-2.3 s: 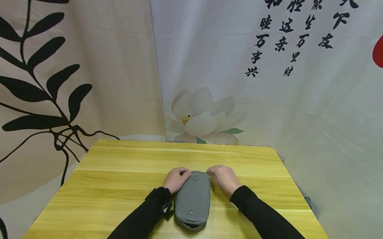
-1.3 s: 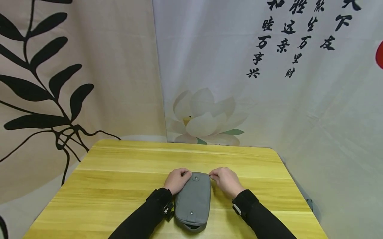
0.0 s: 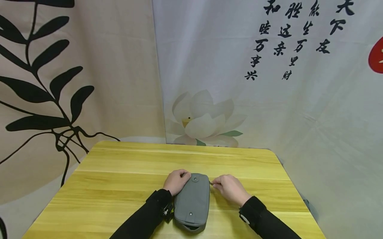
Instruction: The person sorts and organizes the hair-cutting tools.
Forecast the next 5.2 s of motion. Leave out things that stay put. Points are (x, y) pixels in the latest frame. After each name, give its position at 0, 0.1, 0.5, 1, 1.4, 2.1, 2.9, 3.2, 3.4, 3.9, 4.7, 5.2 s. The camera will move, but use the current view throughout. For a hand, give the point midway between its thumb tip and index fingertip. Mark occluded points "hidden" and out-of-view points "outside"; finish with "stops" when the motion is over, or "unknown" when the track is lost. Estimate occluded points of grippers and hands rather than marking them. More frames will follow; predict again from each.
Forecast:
gray zippered pouch: (193, 202) (193, 203) (192, 203) (192, 203) (192, 202) (192, 203) (192, 202) (192, 202) (192, 202) (192, 202) (195, 193) (195, 193)
left hand: (188, 175) (188, 175) (188, 174) (188, 175) (188, 174) (188, 174) (188, 175) (189, 175) (188, 174) (187, 185) (191, 204) (190, 205)
right hand: (211, 185) (210, 185) (210, 186) (210, 189) (211, 192) (210, 200) (209, 209) (208, 217) (206, 226) (208, 219) (216, 206) (215, 216)

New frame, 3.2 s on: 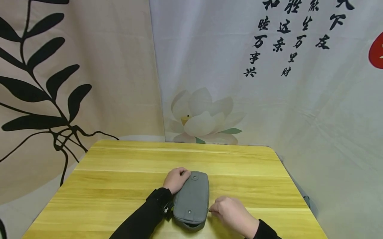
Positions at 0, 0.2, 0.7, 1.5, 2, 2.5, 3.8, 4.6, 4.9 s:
gray zippered pouch: (191, 200) (191, 200) (192, 200) (194, 191) stops
left hand: (188, 173) (188, 173) (186, 183) (191, 202) (190, 203) (190, 203) (192, 224) (186, 223) (182, 220)
right hand: (208, 214) (205, 224) (207, 217) (215, 204) (215, 214) (203, 220) (189, 232) (194, 212) (195, 212)

